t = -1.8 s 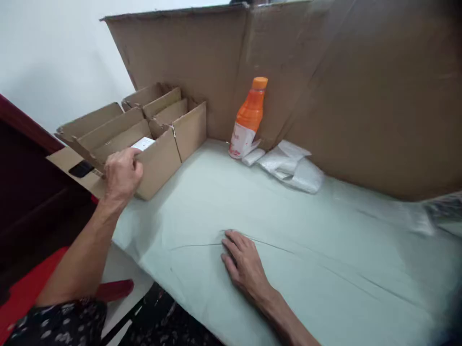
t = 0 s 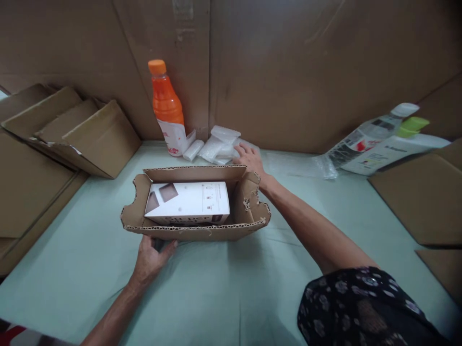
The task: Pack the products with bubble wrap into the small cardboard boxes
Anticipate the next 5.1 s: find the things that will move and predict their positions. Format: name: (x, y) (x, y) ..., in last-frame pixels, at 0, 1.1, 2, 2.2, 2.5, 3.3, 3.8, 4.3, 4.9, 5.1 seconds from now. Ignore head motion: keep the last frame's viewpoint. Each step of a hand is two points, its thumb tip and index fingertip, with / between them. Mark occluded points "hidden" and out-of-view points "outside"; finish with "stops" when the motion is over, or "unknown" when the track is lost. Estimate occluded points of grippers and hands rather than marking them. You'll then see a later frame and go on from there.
small cardboard box with white product carton: (196, 206) (191, 217) (210, 205) stops
narrow bubble wrap pouch: (248, 152) (288, 280) (307, 273) (307, 273) (307, 273) (253, 302) (254, 302) outside outside (249, 288)
narrow bubble wrap pouch: (302, 165) (302, 165) (302, 165) (302, 165) (302, 165) (302, 165) (294, 174) (279, 244) stops
left hand: (175, 238)/(162, 227) (172, 238)/(161, 221) (174, 246)/(166, 219) (178, 278)/(180, 253) (200, 317)/(215, 294) (213, 330)/(229, 336) (210, 326)/(227, 328) outside outside (203, 332)/(219, 341)
right hand: (232, 160)/(232, 161) (288, 266)/(281, 251) (266, 272)/(273, 260) (270, 283)/(266, 276) (255, 290)/(252, 281) (276, 198)/(275, 190) (290, 184)/(287, 181) (285, 281)/(273, 270) (261, 298)/(258, 301) (286, 259)/(285, 264)

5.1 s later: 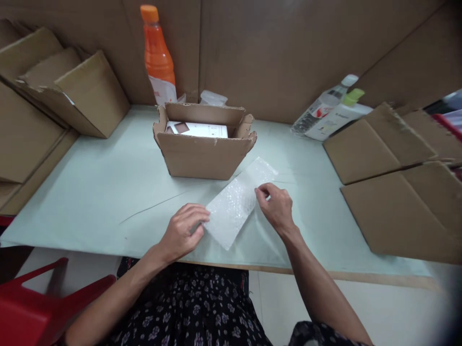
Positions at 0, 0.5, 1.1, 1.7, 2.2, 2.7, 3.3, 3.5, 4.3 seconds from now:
narrow bubble wrap pouch: (231, 211) (233, 204) (246, 196) (244, 191) (242, 206) (235, 208) (241, 212) (241, 212) (231, 227)
narrow bubble wrap pouch: (256, 178) (258, 176) (262, 177) (258, 174) (247, 192) (242, 195) (241, 212) (241, 211) (231, 226)
left hand: (200, 223)/(211, 223) (211, 214)/(221, 215) (238, 186)/(244, 182) (227, 198)/(245, 184) (229, 206)/(233, 191) (222, 214)/(235, 204) (231, 199)/(237, 190) (232, 201)/(234, 190) (217, 227)/(223, 225)
right hand: (258, 189)/(257, 193) (248, 196)/(243, 194) (239, 215)/(240, 202) (248, 199)/(241, 191) (257, 220)/(255, 211) (242, 217)/(235, 208) (248, 210)/(248, 201) (245, 211)/(249, 205) (238, 226)/(231, 209)

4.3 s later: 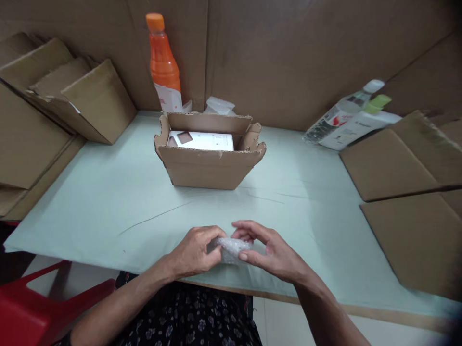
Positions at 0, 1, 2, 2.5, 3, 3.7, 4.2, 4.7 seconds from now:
small cardboard box with white product carton: (208, 154) (208, 154) (208, 154) (244, 180) (196, 181) (390, 172) (402, 164) (353, 155)
narrow bubble wrap pouch: (232, 249) (241, 136) (238, 150) (238, 173) (237, 196) hidden hidden hidden
narrow bubble wrap pouch: (232, 249) (241, 136) (238, 150) (238, 173) (237, 196) hidden hidden hidden
left hand: (217, 247)/(224, 245) (196, 204)/(199, 202) (171, 183)/(159, 164) (200, 190)/(197, 173) (170, 200)/(159, 191) (323, 190)/(318, 165) (330, 189)/(328, 170) (244, 225)/(250, 219)
right hand: (240, 250)/(233, 229) (246, 139)/(249, 139) (256, 167)/(257, 162) (259, 211)/(267, 218) (228, 233)/(245, 184) (357, 201)/(396, 196) (346, 205)/(356, 197) (280, 213)/(280, 201)

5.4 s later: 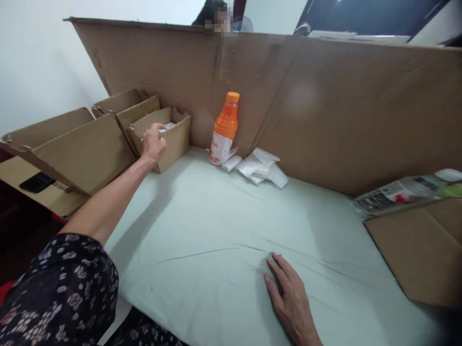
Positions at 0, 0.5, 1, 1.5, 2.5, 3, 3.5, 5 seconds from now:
small cardboard box with purple tissue packs: (165, 139) (186, 220) (229, 207) (238, 213) (243, 203) (251, 192) stops
wide bubble wrap sheet: (265, 157) (265, 157) (265, 157) (263, 163) (336, 254) (336, 254) (321, 281) (234, 298)
left hand: (161, 138)/(163, 129) (144, 238)/(119, 202) (205, 225)/(192, 206) (205, 227)/(196, 217) (211, 216)/(206, 199) (208, 237)/(202, 216) (214, 288)/(216, 269) outside/(211, 313)
right hand: (266, 276)/(265, 260) (237, 273)/(239, 243) (267, 250)/(258, 233) (279, 158)/(276, 153) (262, 223)/(264, 215) (306, 247)/(300, 238) (307, 292)/(296, 283) outside/(250, 335)

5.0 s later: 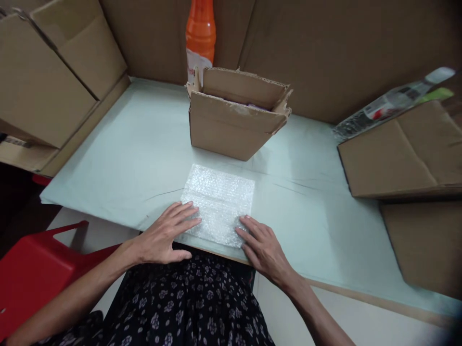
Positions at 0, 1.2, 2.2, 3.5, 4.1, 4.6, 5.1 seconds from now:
wide bubble wrap sheet: (218, 205) (212, 204) (209, 199) (217, 215) (260, 55) (245, 109) (243, 94)
left hand: (189, 251)/(203, 221) (187, 193)/(186, 177) (176, 193)/(169, 189) (188, 220)/(192, 222) (204, 69)/(212, 75) unknown
right hand: (248, 242)/(235, 232) (235, 202)/(241, 199) (240, 197)/(244, 188) (249, 213)/(244, 209) (299, 73)/(284, 65) (274, 117)/(259, 111) (305, 83)/(294, 95)

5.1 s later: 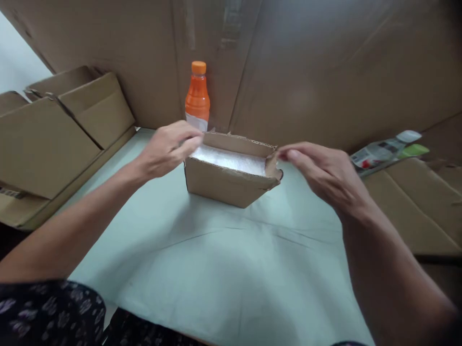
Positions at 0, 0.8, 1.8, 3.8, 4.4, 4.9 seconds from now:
small cardboard box with purple tissue packs: (230, 173) (301, 220) outside (419, 301) stops
small cardboard box with white product carton: (43, 147) (43, 147) hidden (159, 214) (208, 176) (206, 177)
wide bubble wrap sheet: (231, 161) (302, 209) outside hidden hidden hidden
narrow bubble wrap pouch: hidden hidden hidden (233, 152) (254, 148) (254, 199)
left hand: (198, 142)/(194, 149) (248, 216)/(246, 197) (422, 328)/(402, 286) (140, 248)/(128, 224) (187, 196)/(175, 178) (178, 196)/(173, 180)
right hand: (286, 154)/(278, 160) (321, 260)/(322, 259) outside (201, 264)/(206, 231) (251, 166)/(248, 160) (269, 208)/(270, 203)

